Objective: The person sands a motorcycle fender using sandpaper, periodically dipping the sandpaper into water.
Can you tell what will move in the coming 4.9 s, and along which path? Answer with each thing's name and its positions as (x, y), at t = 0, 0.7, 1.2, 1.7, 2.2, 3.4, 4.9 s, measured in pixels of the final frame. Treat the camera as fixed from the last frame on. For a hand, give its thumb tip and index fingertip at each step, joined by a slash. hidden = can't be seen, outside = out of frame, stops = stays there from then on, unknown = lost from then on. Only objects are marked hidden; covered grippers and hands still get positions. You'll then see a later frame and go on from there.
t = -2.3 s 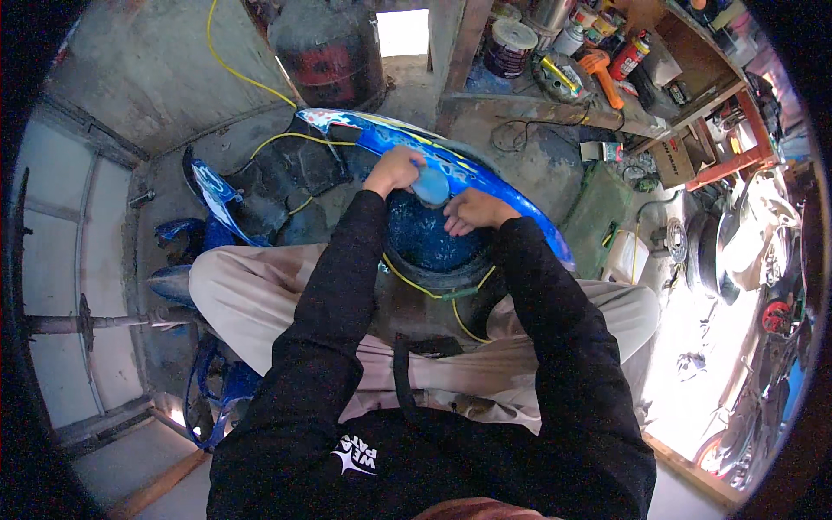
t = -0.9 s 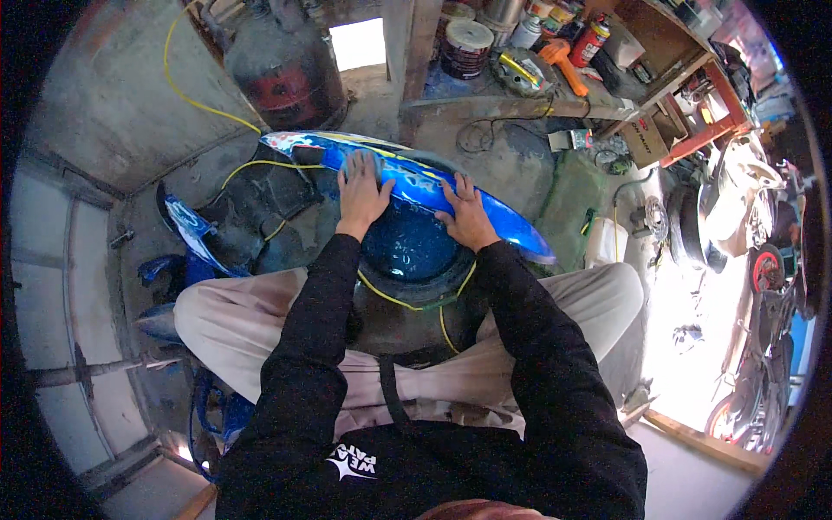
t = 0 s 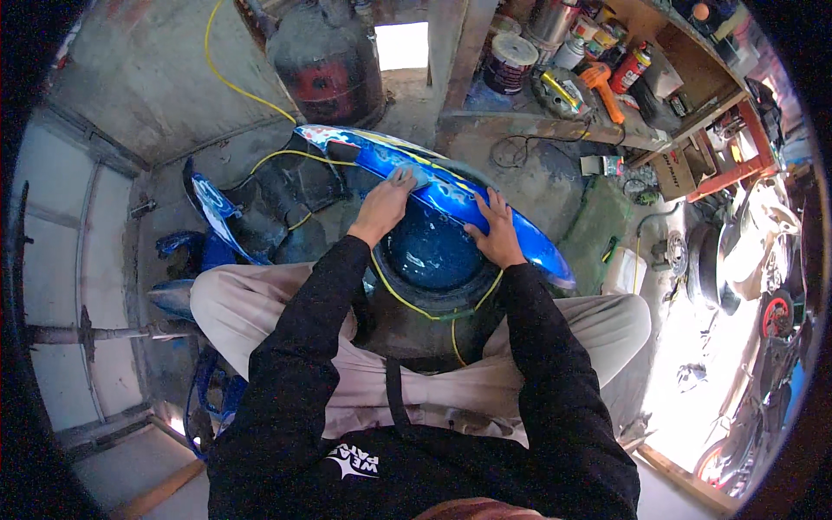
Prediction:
small light blue sandpaper piece: (408, 177) (385, 151) (383, 150) (396, 154) (395, 155) (430, 182) (442, 208)
left hand: (402, 194)/(413, 172) (403, 164)/(403, 144) (400, 159)/(396, 146) (411, 161)/(408, 148) (409, 160)/(406, 149) (432, 192)/(434, 180) (434, 214)/(439, 193)
right hand: (466, 225)/(475, 190) (467, 227)/(475, 190) (466, 228)/(476, 191) (465, 228)/(488, 190) (463, 229)/(496, 191) stops

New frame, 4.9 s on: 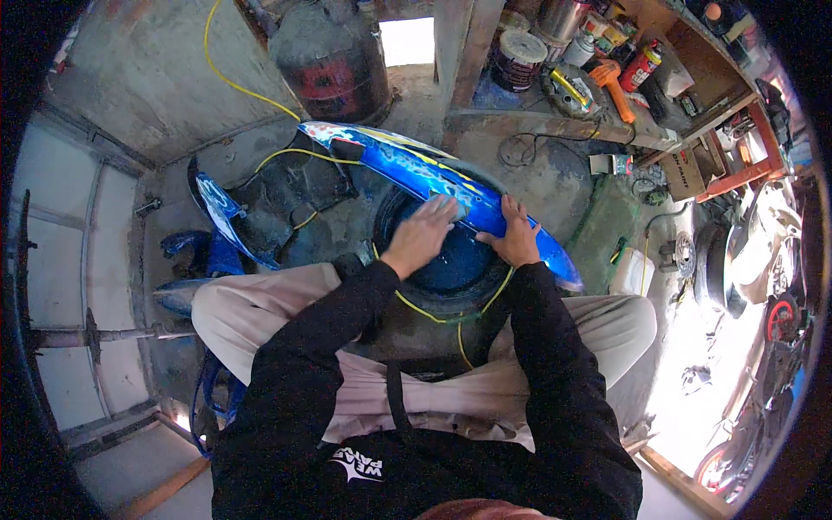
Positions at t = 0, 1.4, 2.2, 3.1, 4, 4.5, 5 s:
small light blue sandpaper piece: (449, 208) (451, 197) (402, 158) (399, 157) (394, 172) (389, 176) (402, 181)
left hand: (440, 215)/(446, 193) (455, 212)/(459, 191) (421, 165)/(419, 156) (423, 168)/(419, 152) (419, 190)/(421, 174) (417, 188)/(414, 166) (422, 192)/(423, 174)

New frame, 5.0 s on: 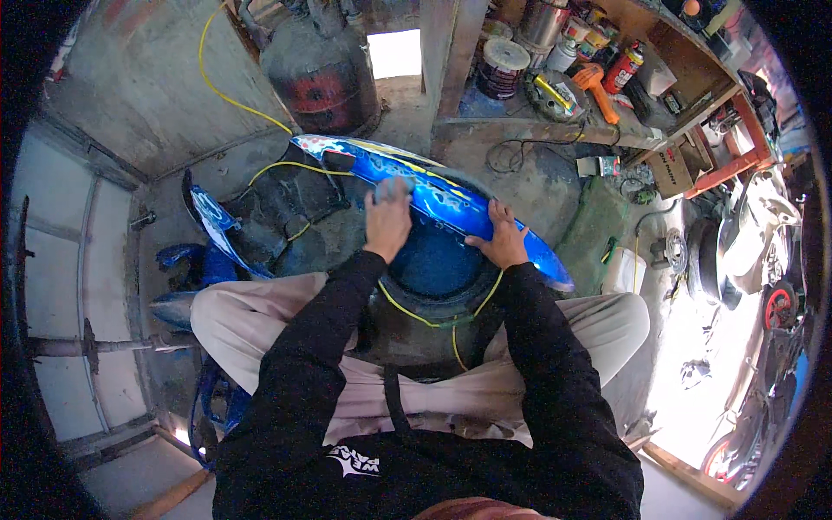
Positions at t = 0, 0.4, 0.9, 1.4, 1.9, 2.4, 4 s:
small light blue sandpaper piece: (393, 190) (385, 179) (397, 184) (420, 198) (445, 222) (442, 222) (374, 173)
left hand: (413, 200)/(412, 183) (406, 194)/(405, 177) (415, 198)/(415, 185) (431, 209)/(431, 191) (442, 225)/(444, 214) (441, 228)/(441, 211) (396, 186)/(397, 176)

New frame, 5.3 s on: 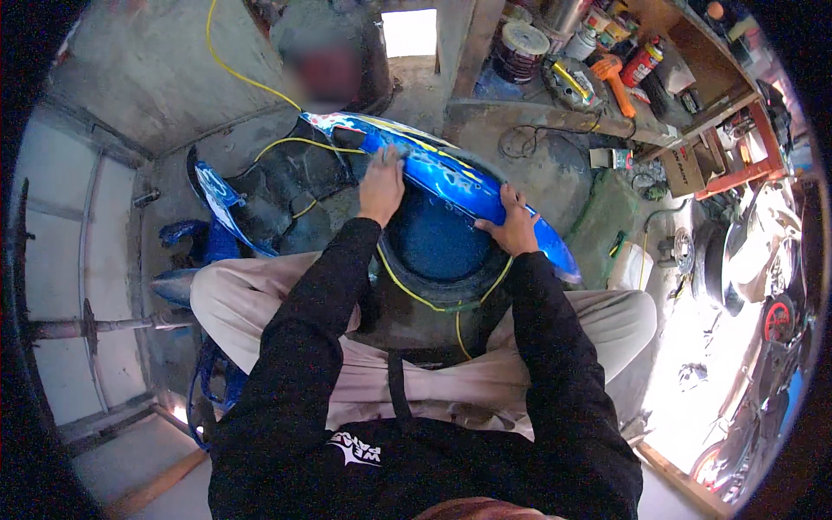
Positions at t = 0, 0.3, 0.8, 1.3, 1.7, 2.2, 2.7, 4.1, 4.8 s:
small light blue sandpaper piece: (390, 155) (464, 199) (452, 174) (432, 155) (443, 177) (461, 187) (470, 187) (448, 193) (436, 177)
left hand: (413, 170)/(411, 152) (459, 207)/(466, 192) (450, 182)/(456, 171) (437, 164)/(440, 154) (440, 181)/(445, 164) (458, 192)/(463, 175) (470, 195)/(475, 183) (450, 200)/(450, 180) (441, 192)/(446, 176)

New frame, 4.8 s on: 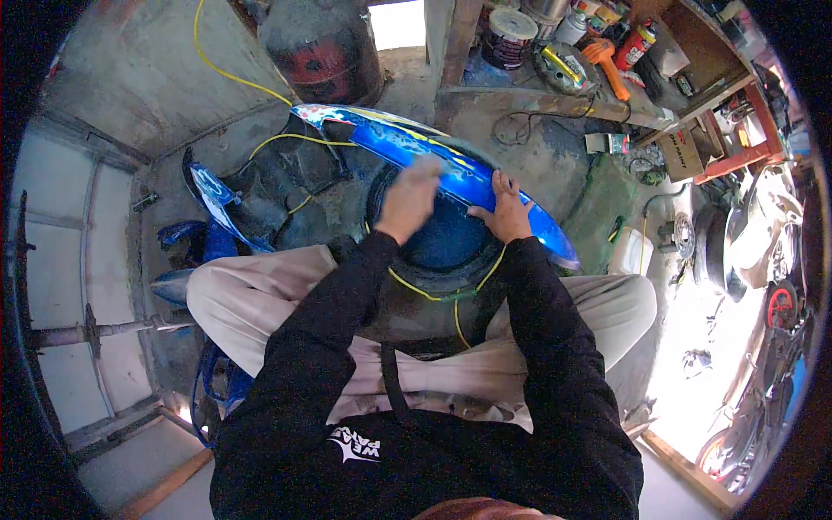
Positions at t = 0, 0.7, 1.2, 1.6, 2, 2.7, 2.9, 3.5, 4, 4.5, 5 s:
small light blue sandpaper piece: (428, 166) (378, 143) (365, 143) (405, 156) (392, 154) (371, 139) (416, 166) (403, 150) (401, 157) (389, 146) (395, 150)
left hand: (433, 181)/(438, 164) (395, 151)/(390, 136) (383, 150)/(381, 137) (410, 169)/(419, 153) (398, 165)/(403, 147) (388, 148)/(385, 133) (416, 173)/(417, 153) (412, 166)/(418, 150) (412, 169)/(413, 152) (408, 161)/(409, 142) (411, 163)/(413, 148)

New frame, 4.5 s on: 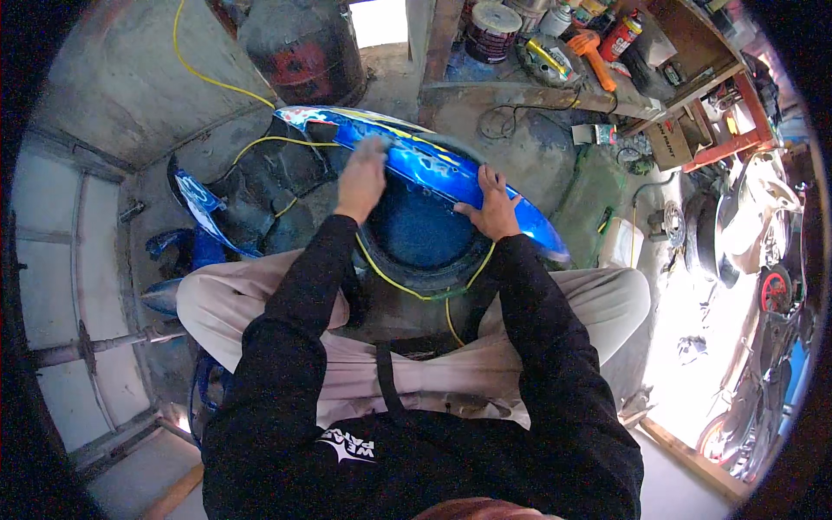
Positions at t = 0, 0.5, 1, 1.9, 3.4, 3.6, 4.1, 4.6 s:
small light blue sandpaper piece: (373, 146) (379, 149) (378, 131) (360, 123) (366, 150) (343, 128) (351, 133) (372, 145)
left hand: (392, 160)/(393, 141) (396, 162)/(397, 146) (398, 142)/(397, 127) (376, 129)/(374, 119) (375, 133)/(362, 124) (365, 129)/(356, 124) (368, 134)/(358, 121) (398, 159)/(391, 139)

